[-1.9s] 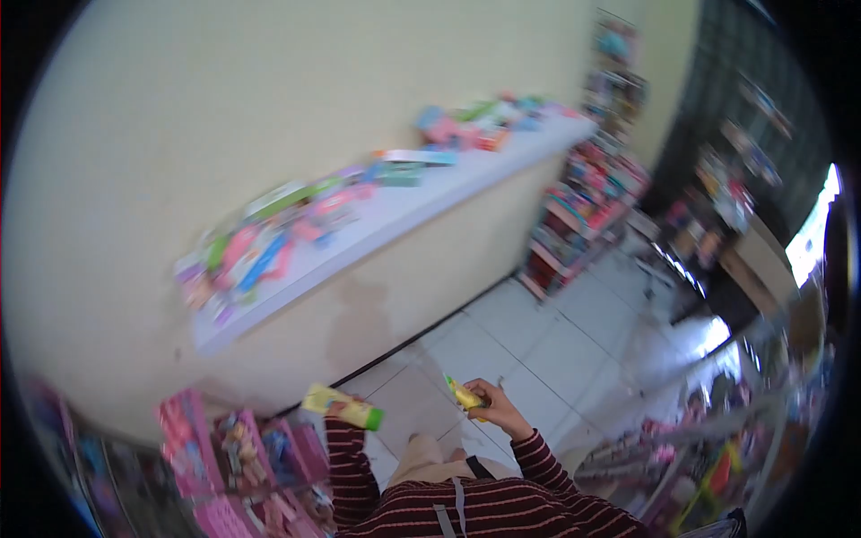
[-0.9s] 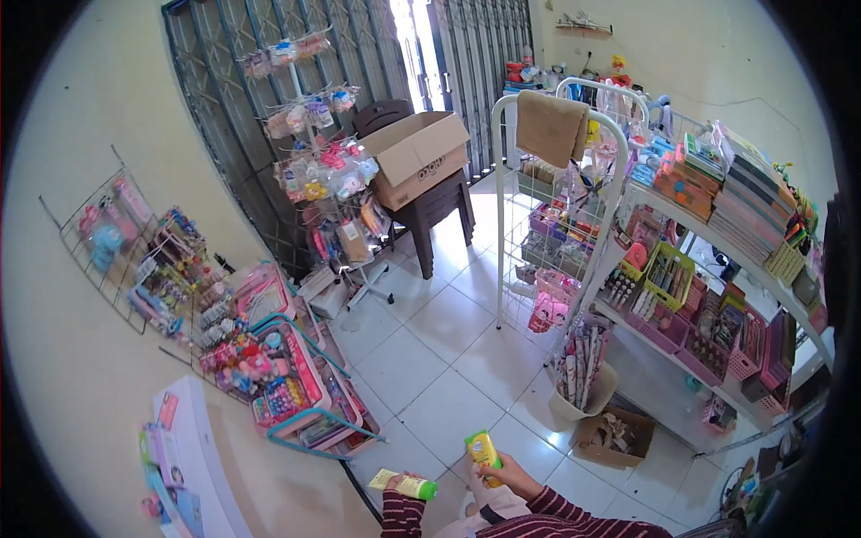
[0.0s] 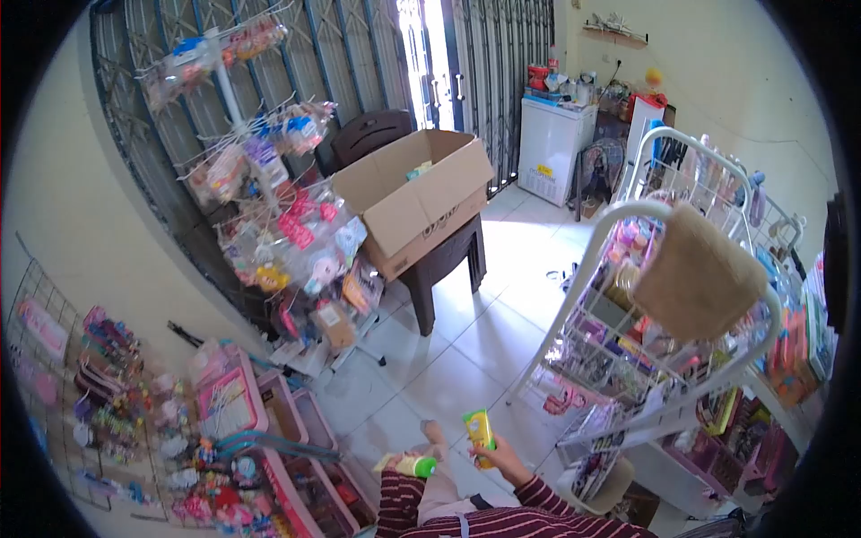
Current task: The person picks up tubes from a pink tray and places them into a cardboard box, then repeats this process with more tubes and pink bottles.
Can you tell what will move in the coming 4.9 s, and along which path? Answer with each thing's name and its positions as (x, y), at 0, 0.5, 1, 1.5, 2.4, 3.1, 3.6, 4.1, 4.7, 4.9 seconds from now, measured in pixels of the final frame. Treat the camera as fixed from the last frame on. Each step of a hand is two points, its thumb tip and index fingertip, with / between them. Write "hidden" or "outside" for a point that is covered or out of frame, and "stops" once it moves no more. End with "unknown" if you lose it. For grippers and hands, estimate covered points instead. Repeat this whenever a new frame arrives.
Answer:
pale yellow tube with green cap: (408, 465) (390, 298) (403, 211) (416, 174) hidden hidden hidden hidden hidden hidden
bright yellow and green tube: (480, 436) (432, 244) (450, 197) (424, 155) hidden hidden hidden hidden hidden hidden
left hand: (400, 453)/(407, 451) (390, 290)/(395, 291) (404, 207)/(414, 212) (420, 165)/(415, 175) (400, 124)/(398, 121) unknown
right hand: (471, 451)/(471, 441) (426, 254)/(427, 250) (447, 195)/(444, 203) (427, 160)/(428, 162) (396, 123)/(396, 126) (454, 252)/(432, 256) (470, 430)/(460, 441) outside unknown

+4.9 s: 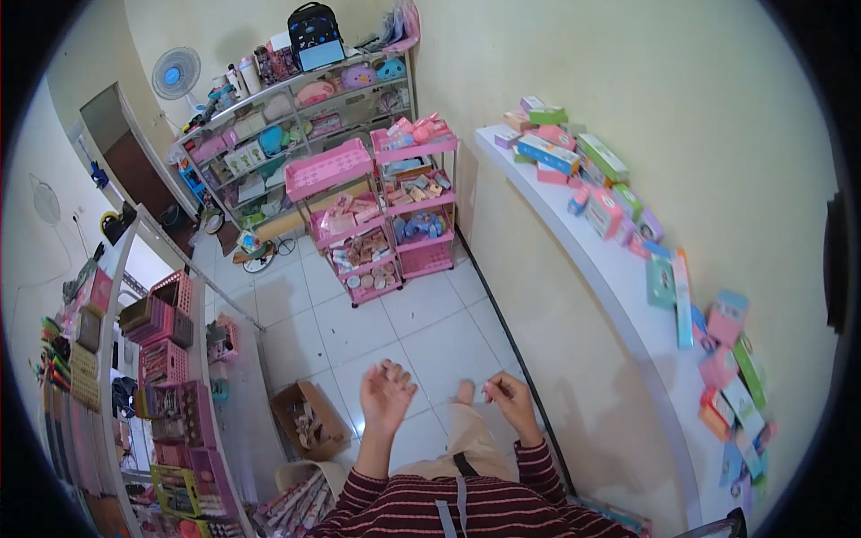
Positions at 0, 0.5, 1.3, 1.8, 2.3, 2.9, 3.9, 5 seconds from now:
slim clear bottle with pink cap: hidden hidden (396, 121) (404, 132) (382, 104) (397, 158) (408, 528) hidden
clear bottle with blue cap: hidden hidden (395, 132) (397, 143) (392, 106) (400, 201) (315, 537) hidden
left hand: (371, 366)/(385, 368) (377, 182)/(386, 182) (380, 127)/(381, 127) (399, 142)/(402, 132) (378, 106)/(384, 109) (394, 152)/(405, 169) (420, 532)/(436, 533) unknown
right hand: (487, 385)/(487, 392) (461, 193)/(461, 199) (407, 136)/(408, 128) (402, 146)/(404, 136) (392, 105)/(401, 101) (422, 197)/(416, 188) outside unknown

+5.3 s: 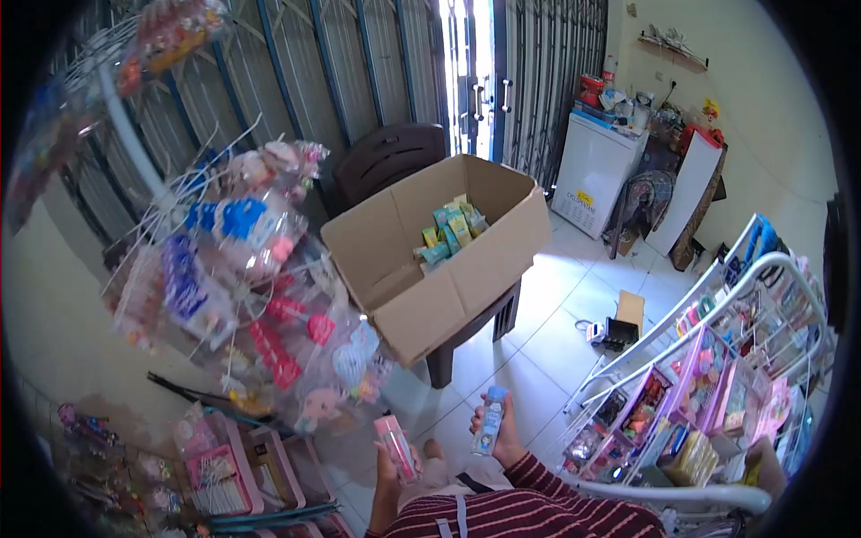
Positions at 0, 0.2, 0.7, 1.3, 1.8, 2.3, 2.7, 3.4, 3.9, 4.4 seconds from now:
slim clear bottle with pink cap: (397, 448) (392, 352) (430, 221) (488, 214) (499, 232) (498, 229) (498, 229) hidden hidden hidden
clear bottle with blue cap: (490, 421) (480, 347) (494, 217) (493, 208) (495, 219) (494, 220) (494, 220) hidden hidden hidden
left hand: (370, 443)/(404, 433) (371, 344)/(404, 342) (417, 220)/(437, 225) (494, 222)/(483, 216) (503, 240)/(492, 231) (474, 211)/(469, 209) (398, 347)/(388, 343) outside unknown
right hand: (510, 392)/(481, 399) (505, 318)/(476, 320) (505, 197)/(486, 206) (495, 209)/(494, 207) (490, 213)/(488, 214) (477, 168)/(477, 164) (416, 330)/(412, 334) outside unknown

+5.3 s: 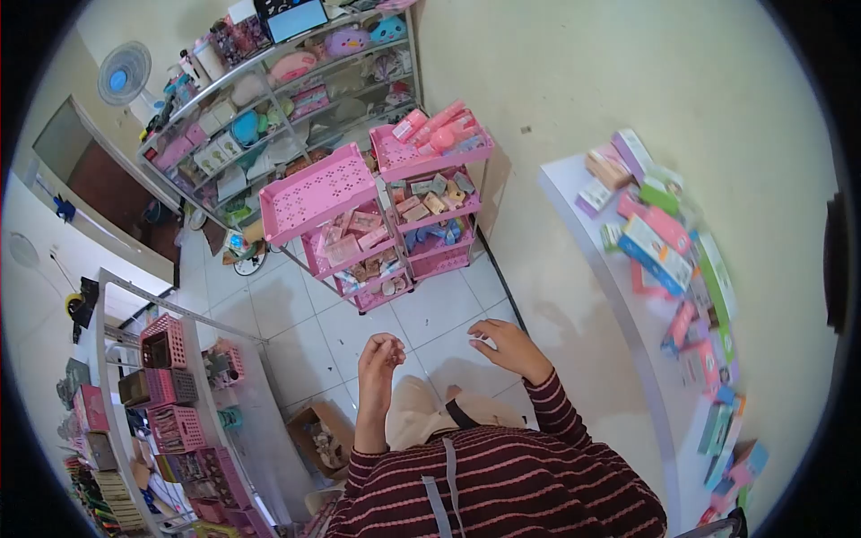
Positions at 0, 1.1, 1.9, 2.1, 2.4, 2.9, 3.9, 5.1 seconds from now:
wide pink bottle: (409, 125) (414, 122) (454, 181) (489, 298) (474, 485) outside outside hidden
wide pink bottle: (441, 140) (428, 94) (498, 206) (493, 351) (423, 536) outside hidden hidden
left hand: (386, 345)/(394, 345) (412, 134)/(407, 112) (448, 160)/(462, 190) (482, 288)/(492, 311) (469, 490)/(474, 499) outside unknown
right hand: (475, 346)/(476, 335) (431, 142)/(451, 132) (505, 249)/(487, 224) (497, 363)/(487, 332) (425, 523)/(450, 500) outside unknown

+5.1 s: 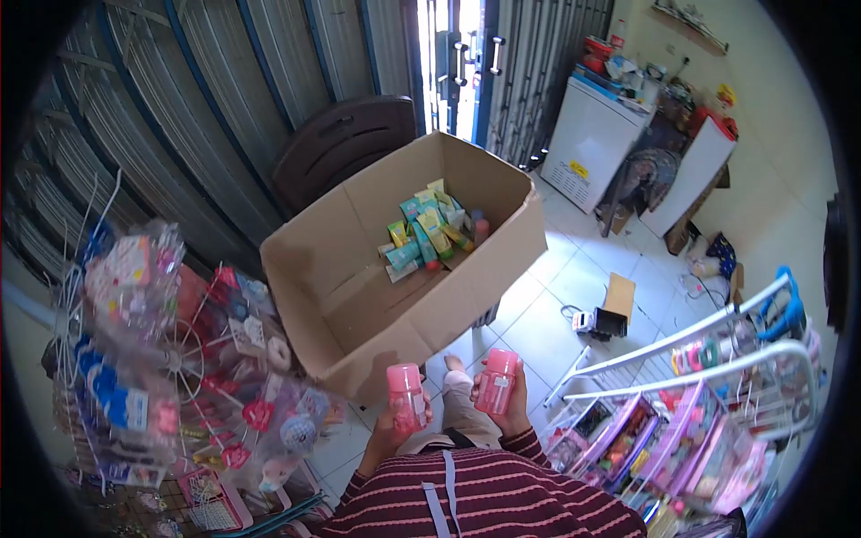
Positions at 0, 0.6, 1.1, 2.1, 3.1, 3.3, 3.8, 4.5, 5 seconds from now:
wide pink bottle: (408, 398) (427, 182) (462, 266) hidden hidden hidden hidden hidden hidden
wide pink bottle: (496, 382) (471, 160) (485, 217) (445, 188) hidden hidden hidden hidden hidden
left hand: (396, 397)/(417, 377) (416, 175)/(429, 178) (468, 265)/(461, 260) (432, 234)/(428, 227) outside outside outside unknown
right hand: (524, 360)/(484, 361) (471, 186)/(467, 168) (487, 230)/(485, 227) (422, 227)/(423, 225) outside outside unknown

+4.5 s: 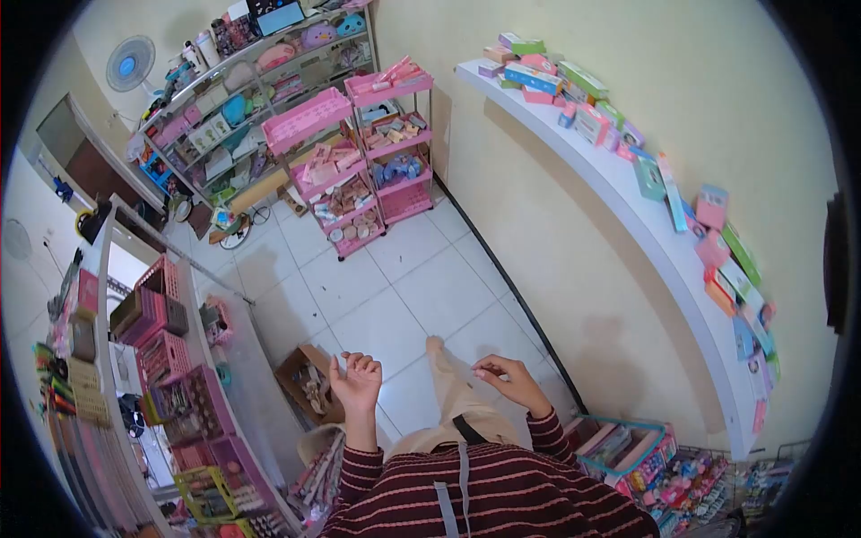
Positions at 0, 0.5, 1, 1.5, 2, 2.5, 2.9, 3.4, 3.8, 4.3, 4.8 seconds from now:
slim pink spray bottle: hidden (374, 89) (374, 89) (374, 89) (376, 88) (370, 86) (364, 59) (351, 92) (384, 116) (432, 271) (427, 475)
tall slim pink bottle: hidden hidden (402, 111) (402, 111) (396, 121) (393, 123) (419, 107) (400, 167) (408, 206) (403, 353) (381, 443)
left hand: (333, 356)/(342, 357) (311, 198)/(319, 195) (289, 124)/(296, 120) (345, 76)/(346, 78) (365, 95)/(364, 88) (367, 89)/(364, 85) (355, 59)/(350, 58) (353, 84)/(363, 83) (398, 105)/(399, 109) (468, 278)/(445, 281) (442, 506)/(426, 492)
right hand: (481, 373)/(478, 368) (433, 176)/(432, 176) (388, 111)/(387, 112) (386, 76)/(387, 74) (394, 69)/(390, 62) (385, 69)/(385, 64) (409, 39)/(399, 44) (407, 89)/(390, 85) (427, 129)/(411, 117) (407, 358)/(417, 320) (350, 511)/(377, 506)

